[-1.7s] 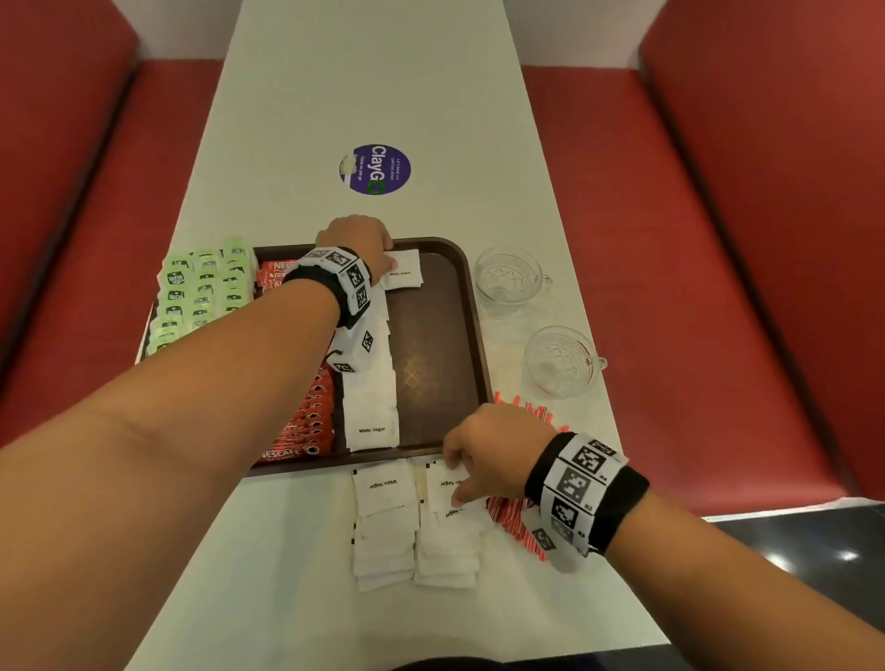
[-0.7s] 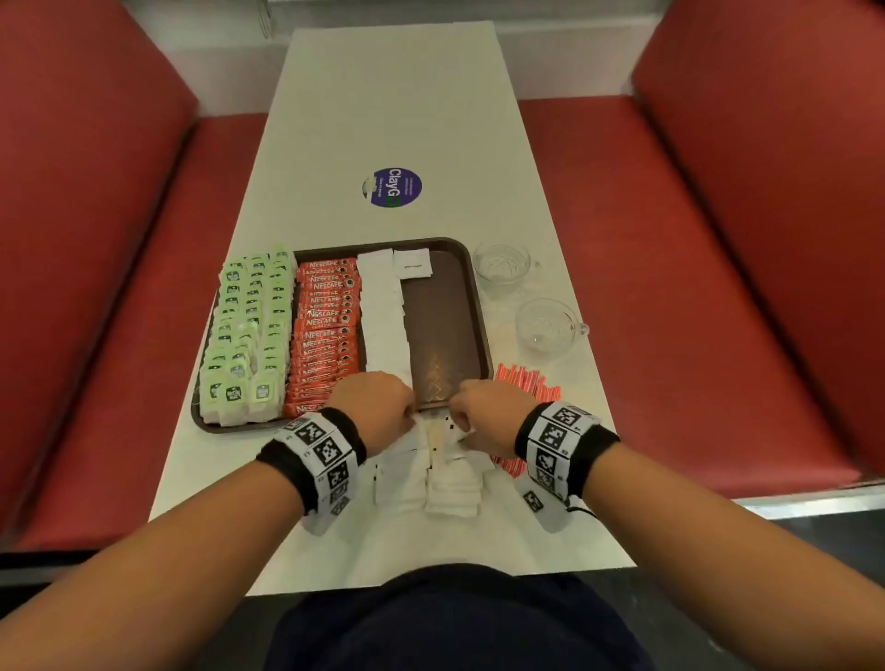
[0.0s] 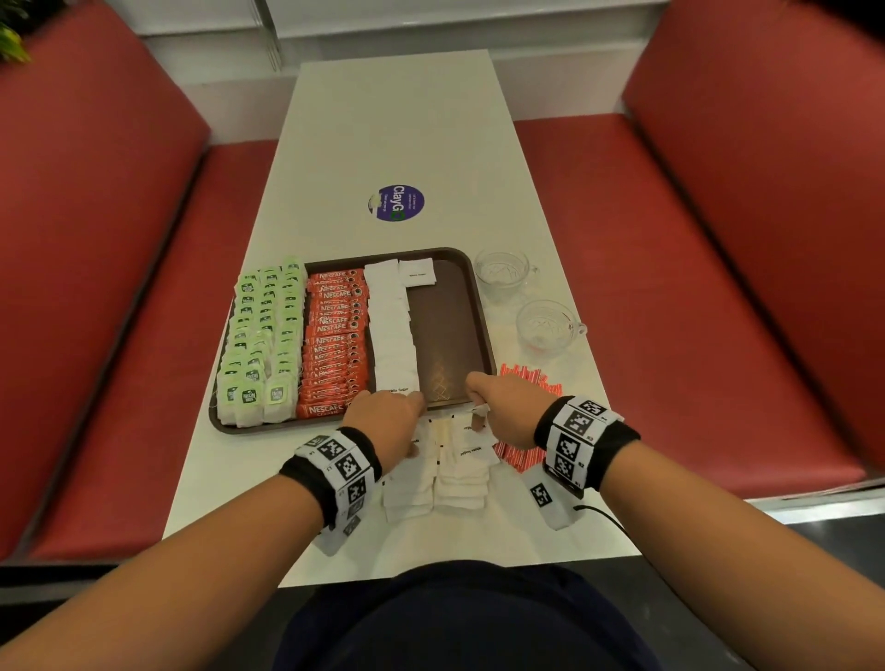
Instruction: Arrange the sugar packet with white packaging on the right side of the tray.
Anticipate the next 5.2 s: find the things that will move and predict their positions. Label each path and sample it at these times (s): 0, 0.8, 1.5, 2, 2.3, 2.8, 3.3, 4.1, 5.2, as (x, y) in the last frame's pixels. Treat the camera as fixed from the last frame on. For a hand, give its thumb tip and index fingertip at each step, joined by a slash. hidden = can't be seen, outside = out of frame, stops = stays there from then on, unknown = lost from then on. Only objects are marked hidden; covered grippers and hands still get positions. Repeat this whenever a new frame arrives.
white sugar packet: (416, 426) (433, 354) (424, 281) (429, 277) (427, 273) (424, 265) hidden hidden hidden
white sugar packet: (480, 416) (469, 351) (479, 315) (461, 314) (455, 308) (426, 287) (437, 291) (417, 284) (417, 284)
white sugar packet: hidden (472, 425) (472, 425) (472, 425) (472, 425) (472, 425) (472, 425) (464, 426) (471, 404)
left hand: (421, 440)/(419, 410) (438, 364)/(439, 362) (410, 279)/(400, 275) (429, 282)/(421, 274) (456, 281)/(450, 286) (417, 279)/(413, 279) (438, 294)/(443, 279) (436, 362)/(439, 359) (414, 428)/(424, 430)
right hand: (496, 416)/(480, 412) (451, 360)/(452, 356) (469, 307)/(469, 304) (474, 291)/(471, 296) (470, 292)/(470, 296) (456, 364)/(456, 351) (468, 421)/(473, 402) (468, 439)/(478, 418) (477, 408)/(482, 404)

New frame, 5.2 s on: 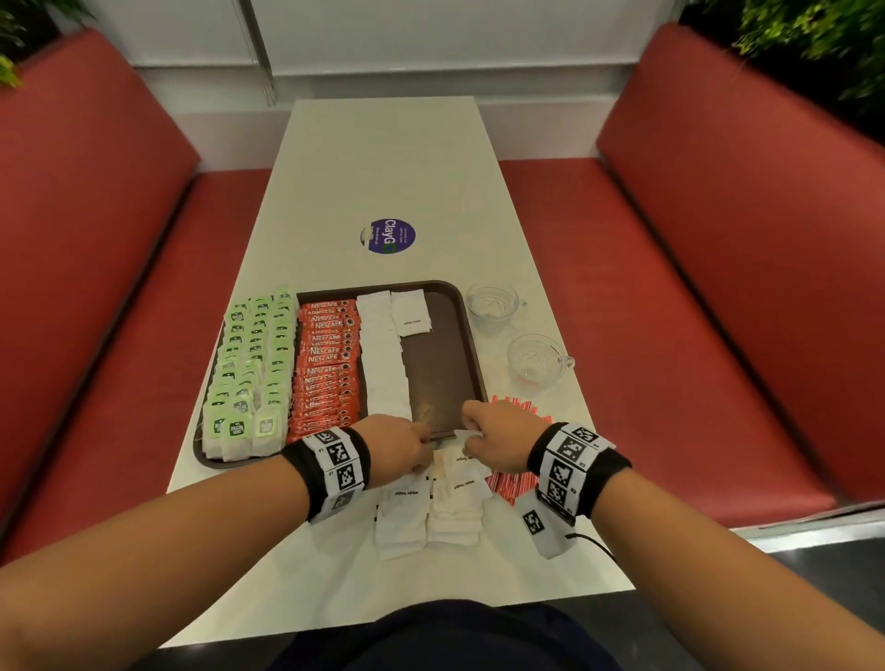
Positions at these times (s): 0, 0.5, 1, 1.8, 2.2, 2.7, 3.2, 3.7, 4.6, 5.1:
white sugar packet: hidden (434, 401) (420, 385) (418, 328) (421, 328) hidden hidden hidden hidden hidden
white sugar packet: (466, 437) (455, 409) (444, 381) (478, 354) (463, 349) (455, 339) (421, 331) (429, 338) (419, 340) (419, 340)
white sugar packet: hidden (466, 460) (466, 460) (466, 460) (466, 460) (466, 460) (466, 460) (461, 457) (485, 440) (515, 441)
white sugar packet: hidden (469, 480) (469, 480) (469, 480) (469, 480) (469, 480) (469, 480) (469, 480) (469, 480) (476, 463)
left hand: (407, 461)/(417, 464) (411, 386)/(417, 387) (424, 397)/(423, 385) (411, 322)/(407, 315) (417, 329)/(419, 317) (455, 340)/(452, 339) (412, 325)/(405, 329) (422, 342)/(424, 336) (461, 474)/(452, 456) (473, 477)/(482, 443)
right hand: (471, 440)/(477, 437) (432, 436)/(443, 419) (435, 383)/(439, 388) (477, 363)/(475, 362) (462, 355)/(462, 344) (468, 331)/(470, 333) (464, 432)/(470, 421) (467, 455)/(470, 439) (497, 444)/(487, 432) (515, 443)/(530, 445)

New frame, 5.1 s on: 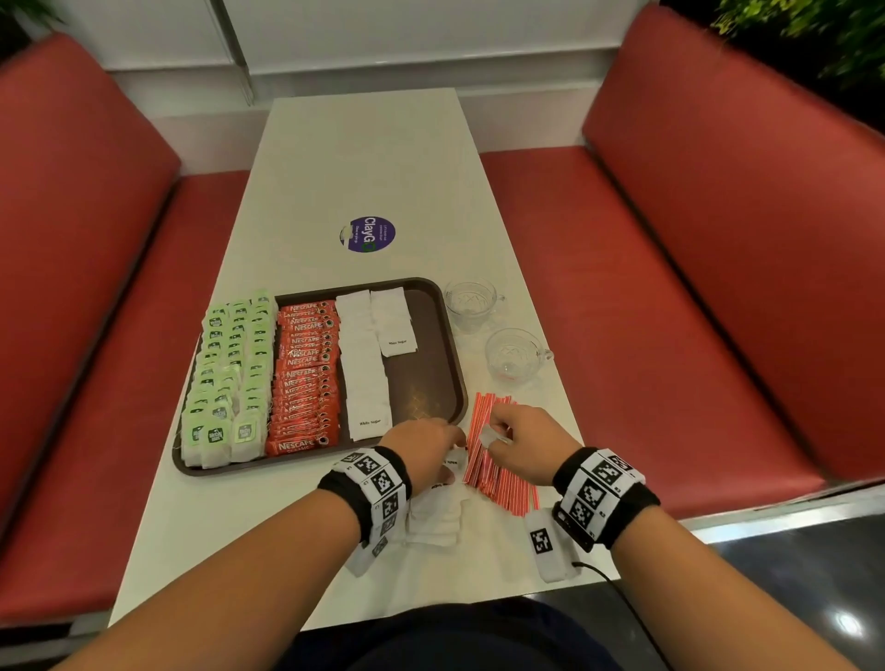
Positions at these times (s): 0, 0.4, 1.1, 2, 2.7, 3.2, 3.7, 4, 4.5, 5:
white sugar packet: (491, 437) (493, 426) (459, 373) (451, 352) (440, 346) (406, 338) (402, 355) (409, 356) (397, 356) (397, 356)
white sugar packet: (454, 461) (441, 457) (420, 380) (401, 342) (404, 338) hidden hidden hidden hidden hidden
left hand: (453, 474)/(462, 439) (444, 454)/(443, 444) (427, 393)/(422, 394) (398, 342)/(392, 328) (435, 317)/(431, 321) (397, 329)/(397, 332) (399, 344)/(396, 334) (409, 355)/(412, 345) (394, 464)/(395, 450) (390, 502)/(394, 469)
right hand: (492, 439)/(506, 441) (487, 432)/(481, 418) (437, 379)/(437, 380) (445, 361)/(448, 360) (447, 343)/(443, 339) (444, 360)/(438, 349) (425, 458)/(425, 433) (427, 491)/(425, 457) (427, 505)/(422, 466) (425, 491)/(430, 471)

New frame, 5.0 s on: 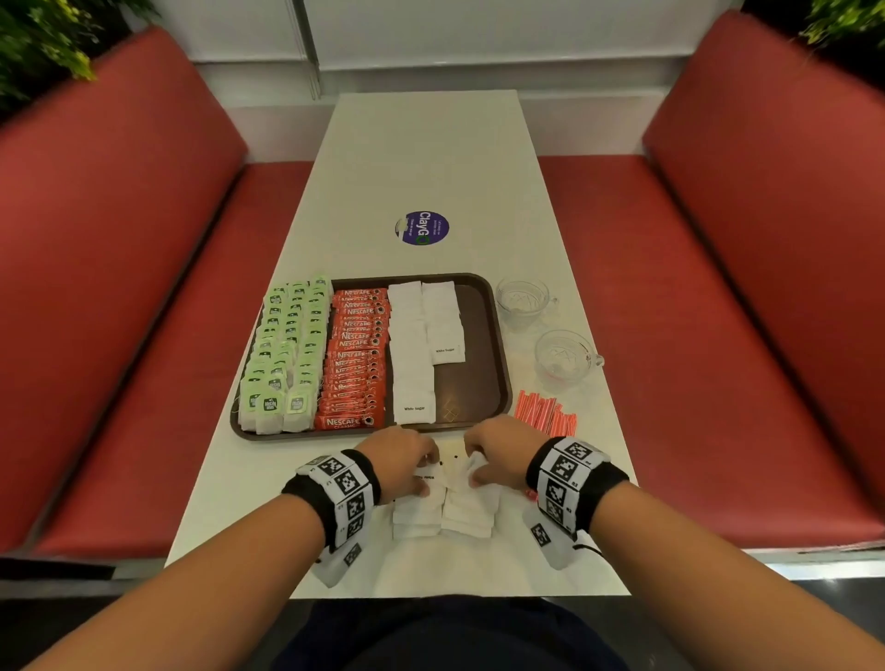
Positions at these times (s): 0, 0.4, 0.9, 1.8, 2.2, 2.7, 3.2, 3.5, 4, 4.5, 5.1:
white sugar packet: (427, 476) (426, 435) (450, 399) (452, 359) (456, 357) hidden hidden hidden hidden hidden hidden
white sugar packet: (470, 468) (485, 447) (482, 401) (491, 386) (486, 381) (464, 362) (455, 368) (461, 367) (453, 368) stops
white sugar packet: hidden (423, 486) (423, 486) (423, 486) (423, 486) (423, 486) (423, 486) (423, 486) (423, 486) (432, 482) (444, 420)
white sugar packet: hidden (472, 480) (472, 480) (472, 480) (472, 480) (472, 480) (472, 480) (465, 474) (464, 463) (492, 447) (495, 432)
left hand: (429, 488)/(434, 457) (436, 444)/(431, 437) (461, 408)/(448, 406) (442, 351)/(440, 340) (458, 366)/(459, 357) (458, 355)/(458, 352) (452, 367)/(445, 349) (460, 376)/(458, 366) (454, 411)/(448, 404) (434, 497)/(441, 465) (445, 415)/(435, 414)
right hand: (466, 481)/(472, 462) (493, 446)/(489, 443) (462, 405)/(459, 401) (492, 388)/(492, 382) (498, 375)/(491, 372) (484, 387)/(493, 370) (465, 471)/(483, 451) (464, 480)/(470, 455) (471, 469)/(456, 449) (485, 453)/(496, 449) (501, 443)/(479, 415)

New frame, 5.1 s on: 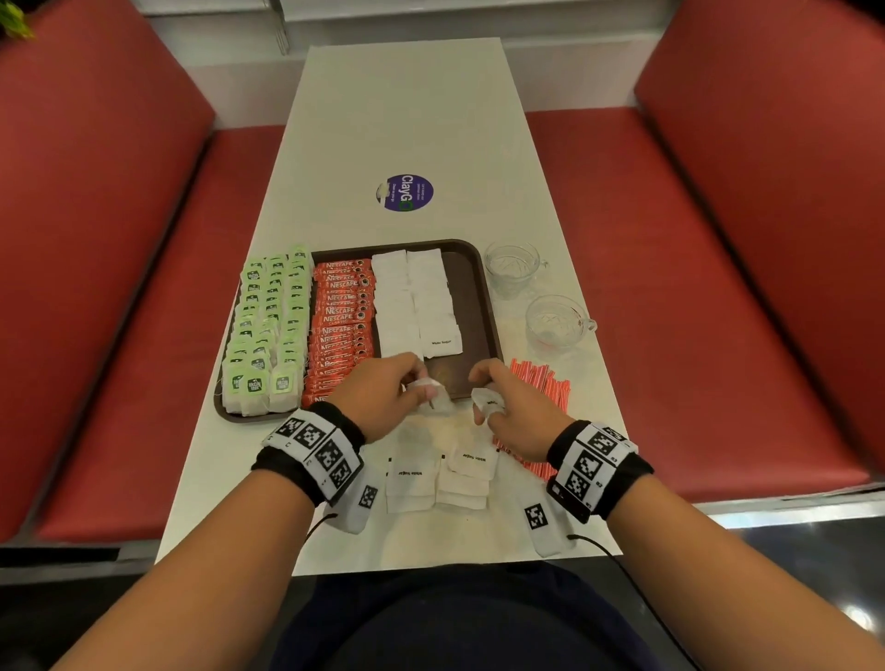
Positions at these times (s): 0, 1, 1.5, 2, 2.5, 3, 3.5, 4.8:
white sugar packet: (434, 393) (443, 342) (451, 348) (456, 352) hidden hidden hidden hidden
white sugar packet: (487, 403) (495, 362) (492, 366) (489, 362) (474, 357) (445, 361) (454, 358) (441, 364)
white sugar packet: (411, 479) (411, 479) (411, 479) (411, 479) (411, 479) (411, 479) (411, 479) (411, 411)
white sugar packet: (472, 462) (472, 462) (472, 462) (472, 462) (472, 462) (472, 462) (462, 455) (482, 410)
left hand: (435, 388)/(425, 387) (440, 355)/(432, 335) (454, 338)/(445, 325) (464, 350)/(465, 339) (465, 355)/(462, 350) (440, 359)/(435, 343) (456, 370)/(453, 359) (426, 422)/(420, 416)
right hand: (494, 413)/(470, 386) (487, 365)/(492, 364) (495, 369)/(486, 365) (493, 368)/(488, 361) (476, 372)/(482, 349) (459, 455)/(461, 414) (467, 469)/(457, 430) (485, 420)/(471, 409)

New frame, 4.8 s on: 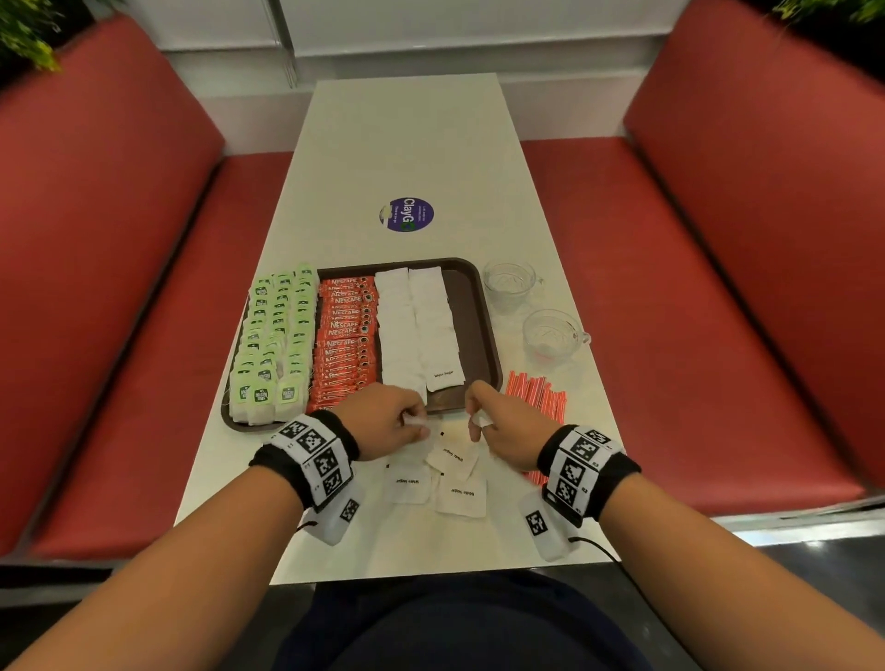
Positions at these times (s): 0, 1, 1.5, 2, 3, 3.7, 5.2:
white sugar packet: (413, 419) (443, 376) (453, 376) hidden hidden hidden hidden
white sugar packet: (481, 418) (498, 381) (489, 387) (475, 378) (450, 380) stops
white sugar packet: (408, 484) (408, 484) (408, 484) (408, 484) (408, 484) (415, 479) (442, 385)
white sugar packet: (452, 457) (452, 457) (452, 457) (452, 457) (444, 447) (457, 435) (479, 370)
left hand: (428, 430)/(422, 424) (438, 378)/(436, 365) (449, 384)/(453, 371) (467, 352)/(464, 362) (450, 388)/(450, 375) (416, 497)/(428, 458) (440, 386)/(436, 376)
right hand: (485, 428)/(471, 417) (496, 381)/(500, 382) (494, 382)/(484, 378) (478, 365)/(479, 366) (445, 462)/(460, 436) (469, 442)/(477, 435) (487, 370)/(494, 373)

